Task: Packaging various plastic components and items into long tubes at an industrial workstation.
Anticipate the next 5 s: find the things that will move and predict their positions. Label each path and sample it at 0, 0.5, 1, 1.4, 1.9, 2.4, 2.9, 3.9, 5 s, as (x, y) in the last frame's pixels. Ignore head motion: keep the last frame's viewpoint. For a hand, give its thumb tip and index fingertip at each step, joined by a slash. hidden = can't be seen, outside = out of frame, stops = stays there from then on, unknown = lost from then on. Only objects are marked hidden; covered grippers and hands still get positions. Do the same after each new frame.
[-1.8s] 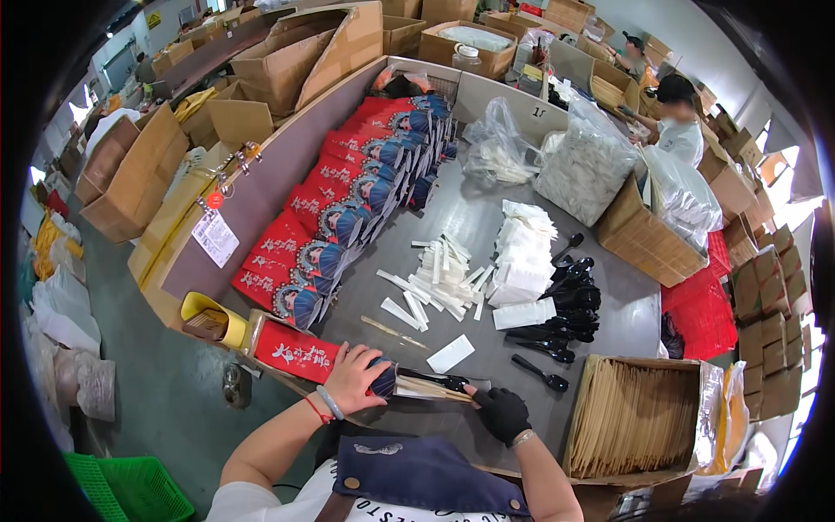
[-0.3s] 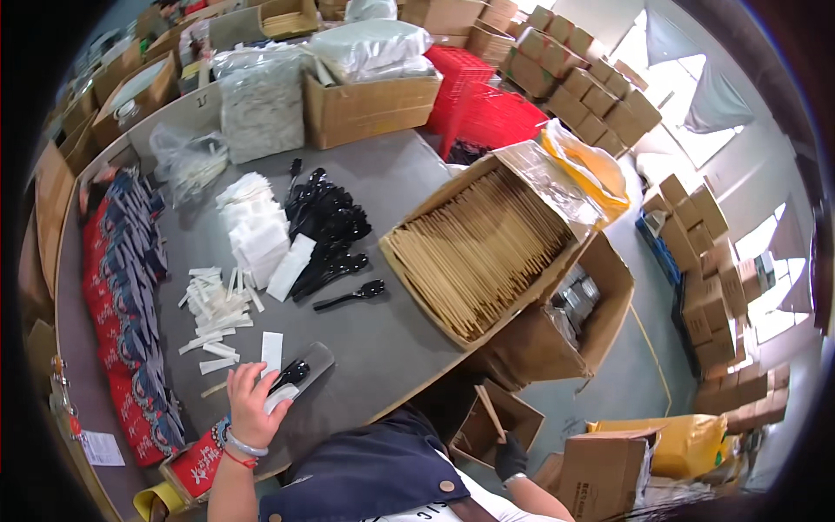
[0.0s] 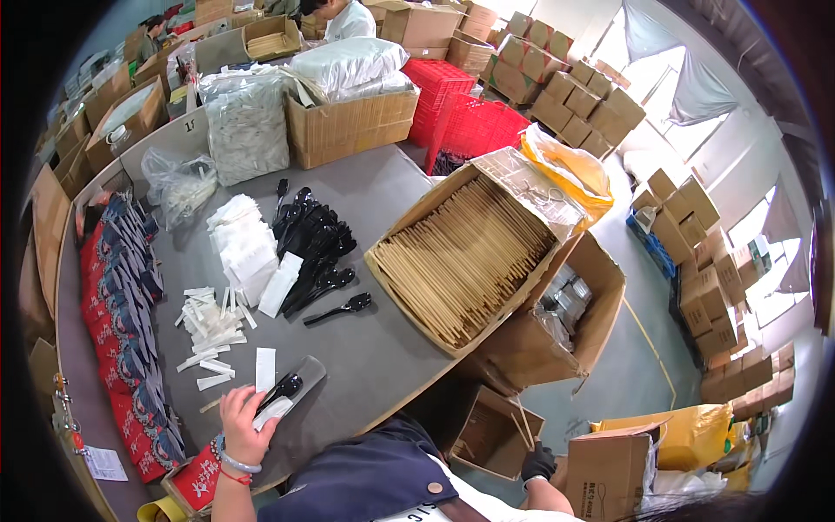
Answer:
long metal loading tray: (295, 386) (295, 386) (295, 386) (295, 386) (295, 386) (295, 386) (296, 390) (266, 413) (265, 402)
pair of wooden chopsticks: hidden hidden hidden (313, 348) (292, 403) (293, 411) hidden hidden hidden
black plastic spoon: (279, 391) (279, 391) (279, 391) (279, 391) (279, 391) (270, 410) hidden hidden hidden
left hand: (275, 423)/(260, 398) (275, 427)/(260, 403) (265, 440)/(249, 421) (264, 454)/(240, 431) (280, 452)/(250, 424) (289, 434)/(260, 406) (272, 417)/(274, 412) (252, 417)/(224, 402) (277, 384)/(261, 380)
right hand: (530, 452)/(535, 441) (434, 322)/(443, 315) (450, 298)/(455, 294) (354, 351)/(344, 339) (322, 378)/(305, 376) (304, 396)/(305, 391) (303, 412)/(283, 386) (282, 425)/(265, 399) (389, 297)/(394, 283)

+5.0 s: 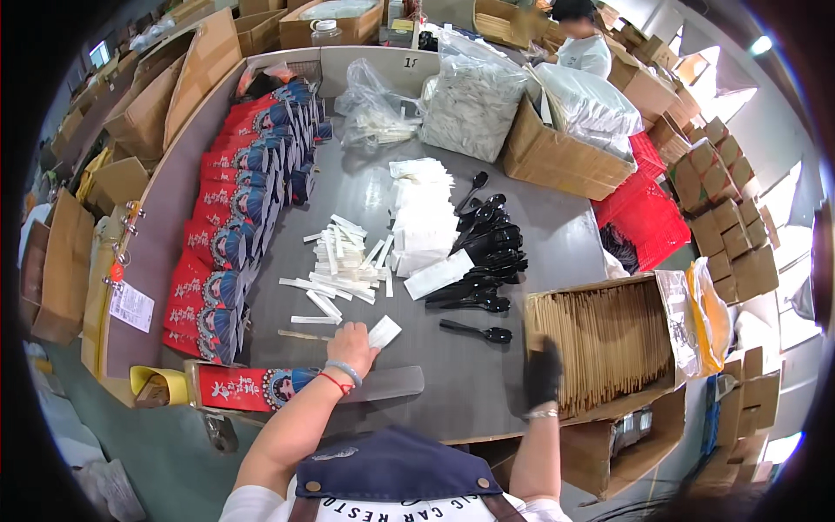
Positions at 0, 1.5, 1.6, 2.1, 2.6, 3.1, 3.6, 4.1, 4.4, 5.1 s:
long metal loading tray: (378, 385) (378, 385) (378, 385) (378, 385) (395, 363) (384, 380) (352, 356) (380, 382) stops
red printed paper sleeve: (265, 389) (269, 385) (270, 384) (281, 383) (218, 353) (209, 330) (209, 330) hidden hidden hidden
black plastic spoon: (478, 331) (367, 377) (362, 378) hidden hidden hidden hidden hidden hidden hidden
folded white napkin: (382, 334) (351, 375) (351, 375) hidden hidden hidden hidden hidden hidden hidden
small stack of white napkins: (438, 274) (438, 274) (438, 274) (438, 274) (438, 274) (438, 274) (438, 274) (444, 277) (436, 283) (379, 324)
left hand: (374, 350)/(362, 337) (340, 409)/(332, 371) (345, 409)/(338, 371) (353, 398)/(359, 363) (273, 342)/(278, 337) (334, 388)/(300, 356) (331, 375)/(310, 339) (325, 329)/(320, 325) (326, 330)/(320, 328) (347, 351)/(341, 349)
right hand: (529, 348)/(539, 338) (393, 394)/(376, 376) (383, 396)/(366, 378) (371, 390)/(377, 374) (418, 385)/(429, 354) (414, 398)/(418, 367) (378, 375)/(380, 344) (458, 279)/(479, 258) (450, 280)/(465, 267) (530, 345)/(539, 340)

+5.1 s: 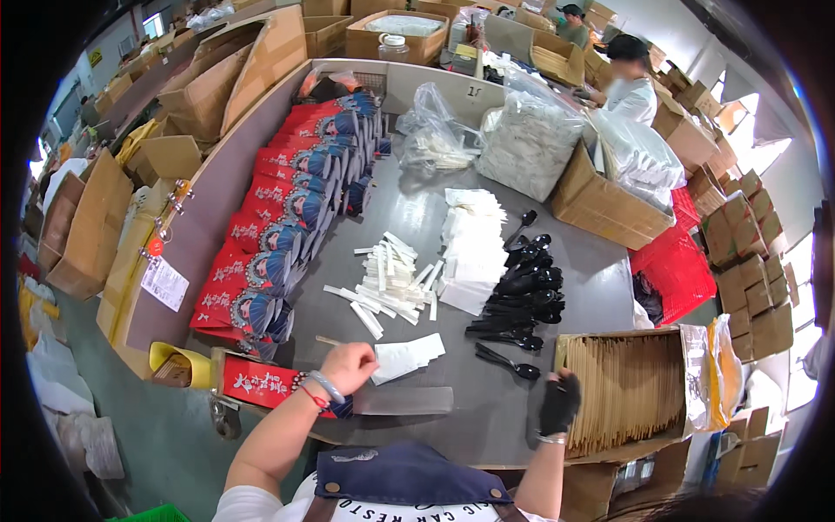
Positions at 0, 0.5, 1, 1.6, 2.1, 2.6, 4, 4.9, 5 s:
long metal loading tray: (398, 401) (398, 401) (398, 401) (398, 401) (398, 401) (398, 401) (398, 401) (440, 392) (445, 393)
red printed paper sleeve: (284, 386) (284, 386) (284, 386) (284, 386) (284, 386) (284, 386) (316, 390) (241, 313) (249, 305)
pair of wooden chopsticks: hidden hidden (509, 326) (470, 339) (383, 395) (390, 373) hidden hidden hidden
black plastic spoon: hidden (512, 362) (512, 362) (452, 379) (401, 390) (400, 391) hidden hidden hidden
folded white napkin: hidden (392, 353) (388, 398) (383, 395) (397, 404) (375, 401) hidden hidden hidden
left hand: (374, 367)/(367, 364) (386, 364)/(382, 343) (376, 404)/(382, 390) (365, 408)/(364, 400) (368, 432)/(375, 411) (348, 423)/(354, 403) (370, 413)/(384, 386) (271, 351)/(244, 288) (277, 336)/(252, 275)
right hand: (549, 379)/(558, 375) (586, 411)/(593, 412) (526, 369)/(530, 363) (500, 364)/(503, 356) (426, 396)/(425, 393) (423, 396)/(423, 382) (390, 411)/(397, 393) (441, 413)/(461, 388) (451, 412)/(470, 391)

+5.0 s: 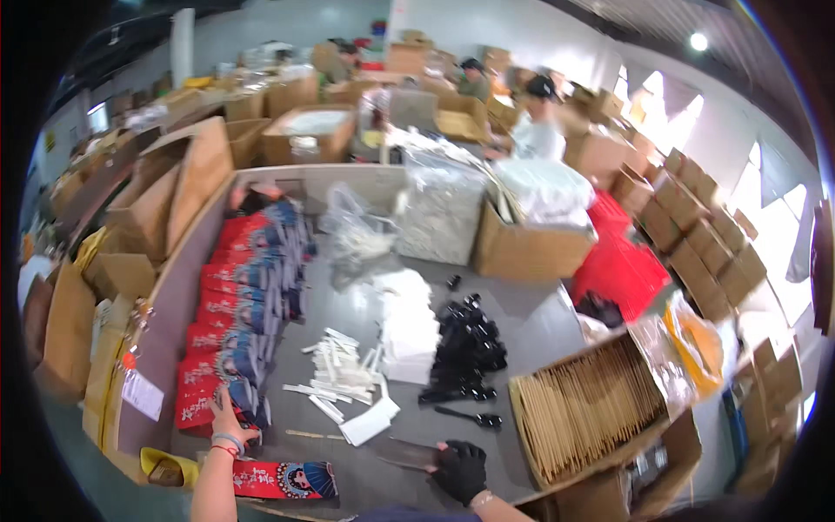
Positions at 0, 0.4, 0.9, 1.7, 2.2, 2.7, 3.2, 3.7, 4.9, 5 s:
left hand: (254, 437)/(218, 384) (236, 358)/(220, 314) (218, 348)/(202, 310) (216, 363)/(201, 323) (219, 364)/(203, 324) (222, 360)/(204, 322) (216, 376)/(197, 339) (223, 420)/(211, 376) (239, 429)/(215, 396) (241, 431)/(217, 397)
right hand: (430, 471)/(441, 448) (575, 451)/(579, 447) (575, 457)/(579, 456) (571, 452)/(575, 454) (590, 447)/(592, 449) outside outside (538, 471)/(541, 468) (534, 397)/(566, 387) (529, 398)/(562, 388)

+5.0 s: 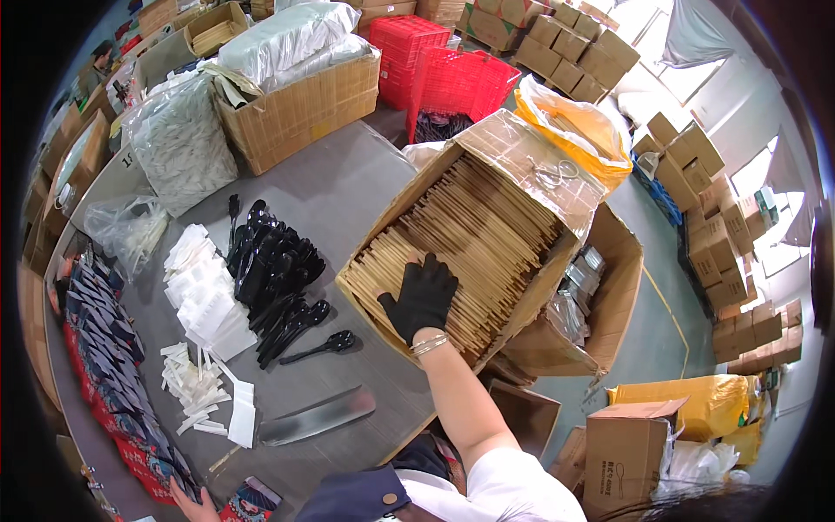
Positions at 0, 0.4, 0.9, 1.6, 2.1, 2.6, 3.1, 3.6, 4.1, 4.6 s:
long metal loading tray: (317, 416) (317, 416) (317, 416) (317, 416) (320, 412) (314, 424) (316, 446) (293, 463) stops
left hand: (204, 487)/(168, 477) (229, 476)/(201, 454) unknown
right hand: (382, 289)/(418, 256) (367, 303)/(404, 270) (328, 416)/(327, 378) (330, 430)/(320, 401) (327, 437)/(306, 403) (326, 443)/(312, 412) (330, 460)/(306, 435) (300, 489)/(277, 465) (444, 294)/(453, 275) (484, 271)/(490, 263)

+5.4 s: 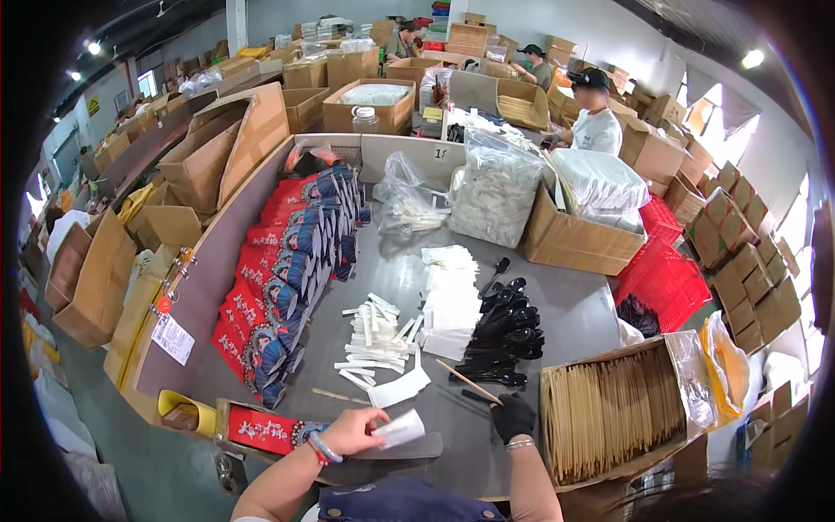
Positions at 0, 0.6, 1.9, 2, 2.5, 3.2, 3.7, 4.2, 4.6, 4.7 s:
red printed paper sleeve: (288, 435) (288, 435) (316, 437) (317, 432) hidden hidden hidden hidden hidden hidden
pair of wooden chopsticks: (471, 384) (376, 438) hidden hidden hidden hidden hidden hidden hidden hidden
black plastic spoon: (484, 398) (392, 431) hidden hidden hidden hidden hidden hidden hidden hidden
folded white napkin: (398, 431) (397, 448) hidden hidden hidden hidden hidden hidden hidden hidden
left hand: (386, 442)/(384, 425) (376, 468)/(380, 451) (374, 454)/(387, 440) (369, 453)/(380, 443) (351, 448)/(333, 420) (358, 449)/(332, 415) (347, 373)/(345, 374) (385, 409)/(374, 393) (383, 411)/(376, 397) (387, 425)/(379, 412)
right hand: (493, 405)/(499, 402) (420, 438)/(418, 431) (400, 459)/(404, 433) (405, 459)/(409, 435) (421, 458)/(434, 430) (381, 465)/(384, 437) (596, 425)/(605, 421) (612, 429)/(618, 429) (524, 404)/(524, 401) (499, 404)/(505, 397)

